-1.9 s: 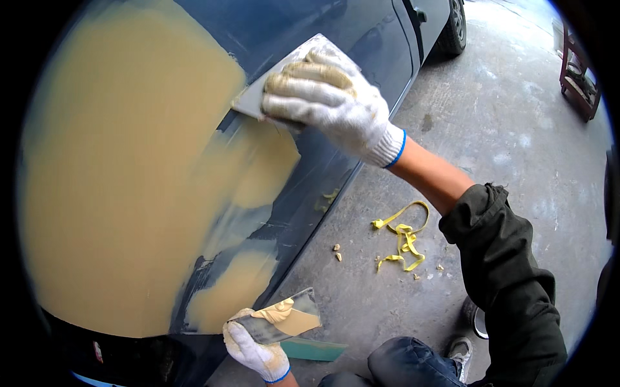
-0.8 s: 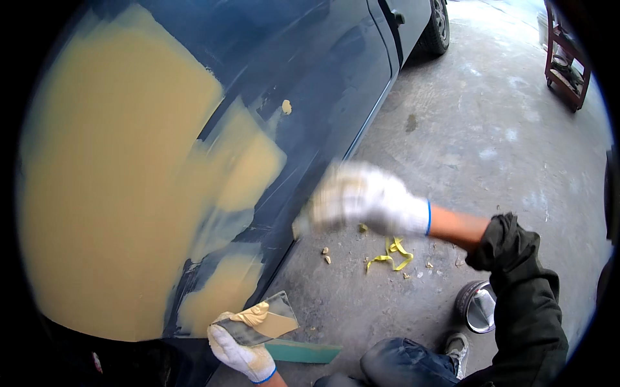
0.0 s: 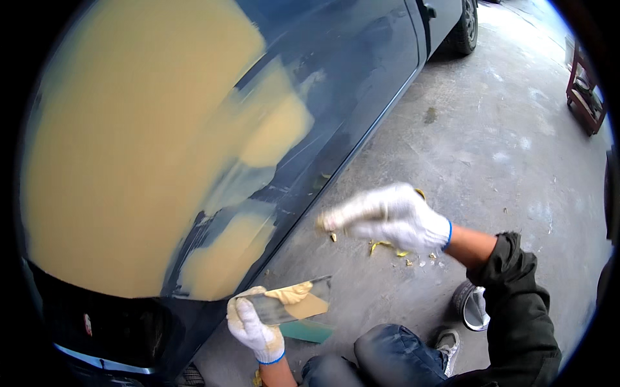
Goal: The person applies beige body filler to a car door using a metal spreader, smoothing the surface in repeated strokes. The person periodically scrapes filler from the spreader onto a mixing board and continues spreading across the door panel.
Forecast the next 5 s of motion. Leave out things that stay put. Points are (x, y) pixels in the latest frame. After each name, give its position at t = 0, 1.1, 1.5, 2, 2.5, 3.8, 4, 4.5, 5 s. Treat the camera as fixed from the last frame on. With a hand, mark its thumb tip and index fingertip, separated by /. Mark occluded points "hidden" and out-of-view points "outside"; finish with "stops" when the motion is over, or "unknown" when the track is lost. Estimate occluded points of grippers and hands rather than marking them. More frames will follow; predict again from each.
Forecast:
wide metal spreader: (344, 219) (284, 325) (286, 332) (277, 316) (250, 316) (232, 280) (252, 276) (244, 343) (198, 278)
narrow metal putty knife (filler palette): (289, 302) (247, 348) (275, 321) (263, 345) (233, 342) (238, 347) (238, 348) (253, 354) (231, 351)
left hand: (235, 302)/(251, 295) (217, 351)/(227, 340) (265, 353)/(270, 344) (232, 344)/(242, 340) (201, 344)/(211, 336) (208, 350)/(218, 342) (207, 349)/(217, 342) (224, 346)/(235, 343) (197, 353)/(207, 346)
right hand: (355, 232)/(334, 226) (280, 317)/(281, 309) (281, 311)/(283, 309) (292, 331)/(267, 327) (256, 334)/(230, 327) (241, 298)/(220, 298) (257, 292)/(237, 293) (254, 353)/(244, 348) (218, 292)/(190, 292)

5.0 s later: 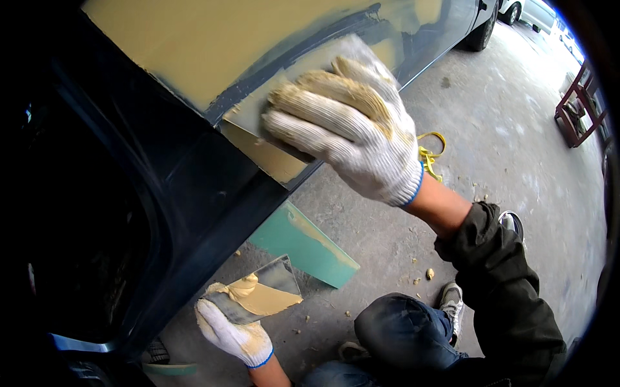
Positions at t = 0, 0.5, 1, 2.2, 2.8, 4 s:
wide metal spreader: (305, 97) (320, 154) (327, 242) (338, 176) (332, 225) (348, 95)
narrow metal putty knife (filler palette): (256, 293) (258, 290) (308, 283) (281, 285) (286, 265) (271, 264)
left hand: (196, 304)/(210, 290) (201, 297)/(215, 286) (252, 276)/(266, 271) (220, 292)/(232, 278) (244, 263)/(256, 256) (218, 280)/(227, 264)
right hand: (318, 140)/(274, 123) (321, 192)/(294, 186) (351, 247)/(322, 234) (342, 201)/(319, 193) (349, 264)/(317, 258) (350, 138)/(320, 123)

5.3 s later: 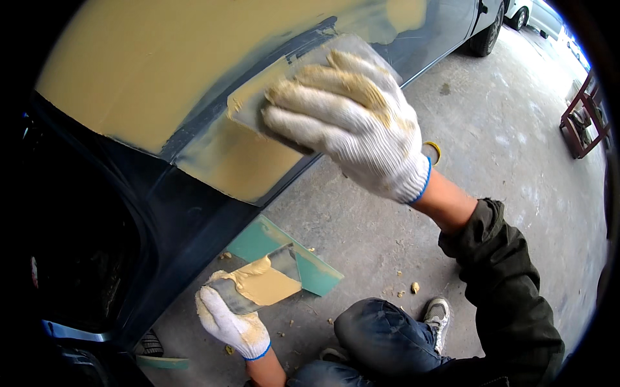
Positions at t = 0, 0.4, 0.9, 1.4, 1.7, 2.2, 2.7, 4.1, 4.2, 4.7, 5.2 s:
wide metal spreader: (310, 92) (302, 139) (325, 161) (319, 237) (327, 240) (342, 72) (344, 74) (353, 60) (340, 56) (348, 124) (364, 143)
narrow metal putty knife (filler palette): (259, 283) (259, 278) (262, 278) (282, 276) (273, 261) (272, 264) (271, 263) (278, 268) (278, 268) (275, 269) (283, 270)
left hand: (201, 292)/(215, 276) (204, 283)/(217, 274) (207, 284)/(217, 271) (227, 274)/(239, 266) (225, 267)/(236, 258) (218, 274)/(230, 260) (217, 271)/(232, 260) (221, 277)/(235, 266) (221, 276)/(236, 265) (222, 274)/(233, 263) (231, 271)/(243, 262)
right hand: (316, 134)/(271, 120) (304, 183)/(269, 171) (327, 192)/(304, 184) (347, 237)/(320, 227) (332, 278)/(302, 279) (337, 109)/(311, 90) (344, 113)/(314, 97) (357, 98)/(327, 73) (340, 93)/(308, 72) (348, 164)/(326, 152) (364, 176)/(347, 165)

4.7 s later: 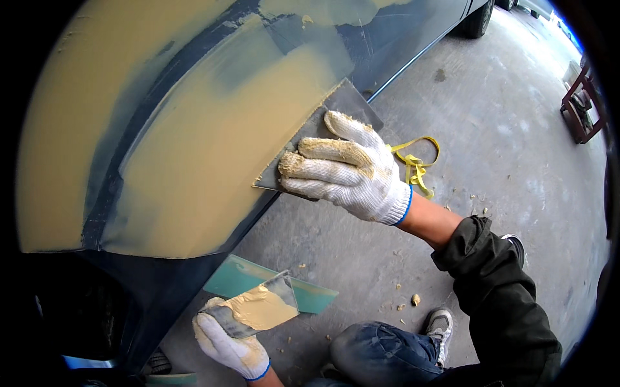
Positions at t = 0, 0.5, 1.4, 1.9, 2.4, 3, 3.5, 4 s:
wide metal spreader: (318, 140) (341, 161) (334, 61) (335, 231) (352, 104) (332, 26) (351, 107) (335, 288)
narrow metal putty knife (filler palette): (254, 307) (260, 309) (262, 309) (263, 300) (240, 294) (250, 292) (253, 291) (297, 310)
left hand: (198, 317)/(210, 302) (204, 316)/(219, 302) (206, 320)/(218, 304) (205, 310)/(215, 293) (188, 315)/(198, 296) (195, 306)/(209, 291) (198, 304)/(212, 289) (239, 302)/(252, 292)
right hand: (322, 189)/(290, 181) (344, 201)/(319, 193) (359, 90)/(324, 63) (357, 268)/(323, 267) (357, 152)/(330, 131) (330, 74)/(292, 50) (348, 145)/(323, 136) (363, 310)/(322, 302)

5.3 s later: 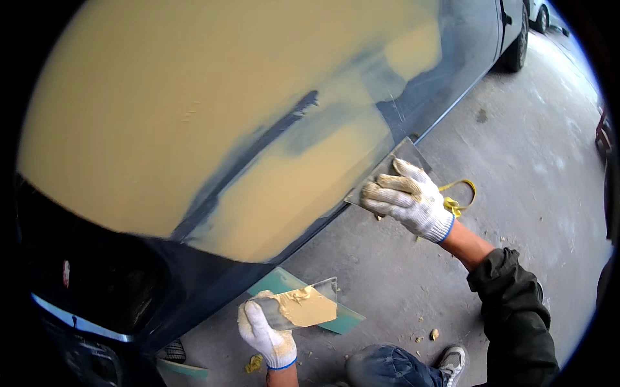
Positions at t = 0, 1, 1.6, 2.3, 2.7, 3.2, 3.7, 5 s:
wide metal spreader: (387, 176) (323, 307) (321, 277) (284, 337) (326, 340) (318, 309) (369, 357) (202, 307)
narrow metal putty knife (filler palette): (295, 307) (268, 325) (314, 336) (281, 337) (294, 341) (314, 361) (301, 344) (246, 342)
left hand: (245, 305)/(260, 299) (228, 329)/(240, 314) (291, 339)/(298, 328) (259, 321)/(271, 322) (254, 320)/(272, 320) (278, 319)/(299, 322) (245, 326)/(260, 321) (206, 335)/(226, 328)
right hand: (388, 204)/(367, 198) (320, 295)/(316, 285) (331, 270)/(340, 251) (302, 352)/(284, 335) (338, 349)/(320, 338) (301, 307)/(300, 302) (337, 344)/(335, 325) (173, 294)/(206, 279)

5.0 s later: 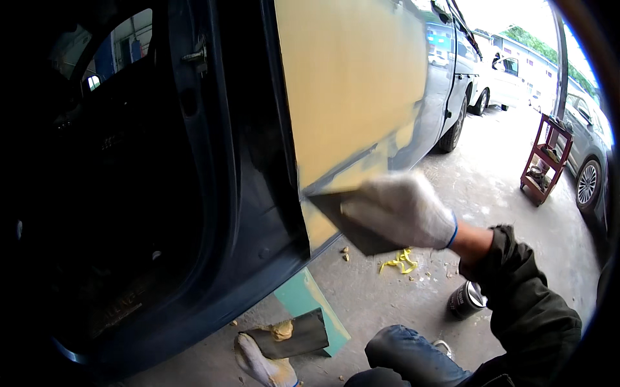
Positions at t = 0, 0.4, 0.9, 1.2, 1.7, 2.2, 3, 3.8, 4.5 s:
wide metal spreader: (360, 219) (351, 153) (340, 304) (379, 243) outside (349, 89) (338, 287) (385, 275) (408, 271)
narrow metal putty knife (filler palette): (287, 336) (287, 334) (294, 332) (287, 318) (297, 317) (282, 325) (311, 319) (372, 279) (397, 289)
left hand: (239, 337)/(255, 330) (257, 332)/(256, 328) (259, 326)/(246, 321) (239, 322)/(247, 311) (247, 318)/(264, 315) (230, 329)/(245, 320) (253, 314)/(268, 315) (377, 294)/(370, 295) (374, 278)/(375, 282)
right hand: (347, 206)/(359, 204) (326, 133)/(350, 140) (348, 310)/(346, 296) (377, 232)/(363, 213) outside (319, 49)/(326, 50) (361, 292)/(349, 279) (386, 257)/(381, 267) (422, 277)/(409, 269)

